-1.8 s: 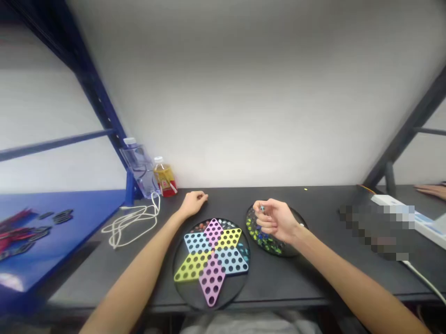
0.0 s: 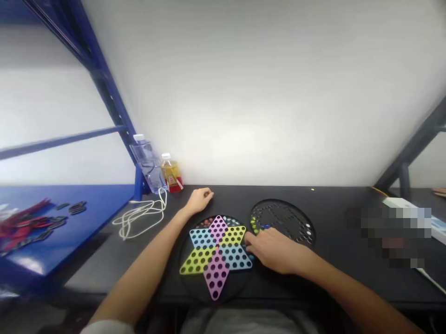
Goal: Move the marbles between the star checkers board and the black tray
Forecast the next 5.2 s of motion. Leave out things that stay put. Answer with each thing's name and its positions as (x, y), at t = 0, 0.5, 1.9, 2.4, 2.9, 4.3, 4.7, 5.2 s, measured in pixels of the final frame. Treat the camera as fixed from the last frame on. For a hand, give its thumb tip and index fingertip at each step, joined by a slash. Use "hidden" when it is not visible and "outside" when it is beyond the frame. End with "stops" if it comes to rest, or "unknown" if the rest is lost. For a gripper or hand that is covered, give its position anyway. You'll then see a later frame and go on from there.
bunch of teal marbles: (270, 215) (273, 215) hidden hidden hidden (270, 207) (265, 213) (266, 229)
right hand: (249, 250)/(251, 248) (267, 197)/(269, 213) (257, 211)/(271, 224) (246, 248)/(243, 243) (247, 249)/(244, 248) (264, 193)/(267, 202) (260, 199)/(260, 207) (261, 197)/(259, 207)

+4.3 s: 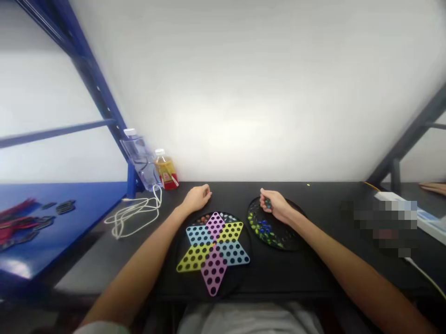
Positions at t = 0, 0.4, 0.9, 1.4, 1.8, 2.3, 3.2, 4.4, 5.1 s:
bunch of teal marbles: (268, 203) (262, 209) (264, 224) stops
bunch of white marbles: (229, 217) (229, 217) (229, 217) (229, 217) (229, 217) (229, 217) (229, 217) (246, 238) (247, 241)
left hand: (211, 193)/(209, 195) (211, 194)/(209, 195) (211, 194)/(209, 195) (212, 194)/(209, 195) (211, 193)/(209, 195) (212, 193)/(209, 195) (207, 212)/(211, 213) (237, 215)/(236, 215) (208, 190)/(207, 196)
right hand: (262, 189)/(264, 198) (258, 195)/(258, 203) (259, 193)/(256, 203) (259, 195)/(253, 204) (259, 194)/(253, 205) (260, 194)/(254, 205) (254, 207)/(254, 212) (250, 229)/(247, 230) (246, 229)/(244, 230)

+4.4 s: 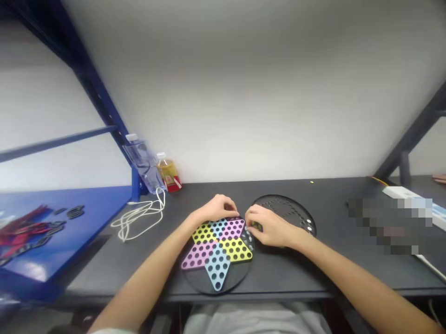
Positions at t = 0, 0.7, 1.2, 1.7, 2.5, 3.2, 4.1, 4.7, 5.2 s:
bunch of white marbles: (248, 238) (248, 242) (248, 242) (248, 242) (248, 242) (248, 242) (260, 220) (267, 207) (264, 201)
left hand: (239, 215)/(238, 215) (210, 191)/(209, 197) stops
right hand: (252, 229)/(249, 230) (248, 229)/(247, 230) (250, 233)/(248, 232) (246, 237)/(246, 237) (248, 237)/(247, 236) (272, 189)/(272, 199) (245, 237)/(252, 238) (261, 196)/(264, 207) (252, 239)/(249, 237)

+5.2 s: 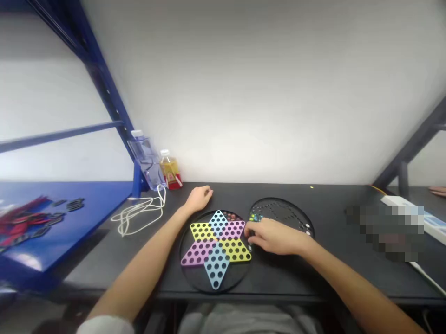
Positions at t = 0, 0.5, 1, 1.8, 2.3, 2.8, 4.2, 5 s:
bunch of white marbles: (266, 202) (264, 196) hidden hidden (279, 198) hidden (291, 195) (268, 216)
right hand: (252, 239)/(249, 238) (264, 195)/(262, 200) (254, 206)/(269, 218) (250, 237)/(251, 237) (276, 187)/(275, 198) (254, 206)/(264, 218) (286, 184)/(285, 192) (261, 206)/(269, 216)

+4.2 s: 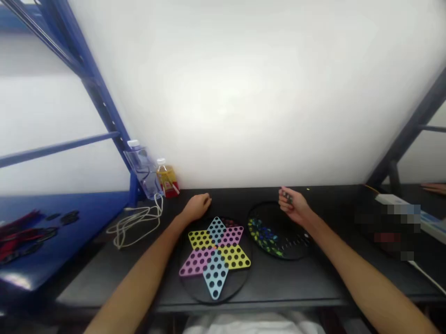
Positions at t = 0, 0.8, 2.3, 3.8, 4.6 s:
bunch of white marbles: (289, 199) (267, 221) (270, 235) stops
left hand: (212, 200)/(209, 204) (212, 200)/(209, 204) (218, 221)/(218, 219) (237, 223)/(232, 217) (230, 210)/(230, 212)
right hand: (283, 188)/(283, 196) (260, 211)/(268, 220) (266, 206)/(272, 216) (242, 240)/(243, 243) (242, 239)/(243, 236)

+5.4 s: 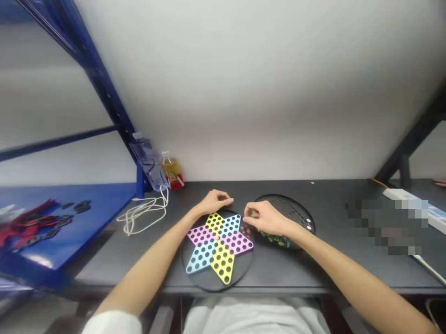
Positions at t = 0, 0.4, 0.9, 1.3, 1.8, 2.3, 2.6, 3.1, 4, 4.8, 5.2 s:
bunch of red marbles: (247, 231) (247, 231) (247, 231) (247, 231) (247, 231) (259, 209) (260, 209) (260, 210) hidden (269, 202) hidden
right hand: (244, 220)/(248, 220) (246, 225)/(249, 227) (247, 210)/(251, 217) (254, 195)/(262, 205) (249, 227)/(245, 226) (253, 196)/(260, 210) (242, 226)/(245, 225) (254, 201)/(254, 209) (243, 226)/(247, 228) (262, 188)/(270, 200) (245, 222)/(245, 221)

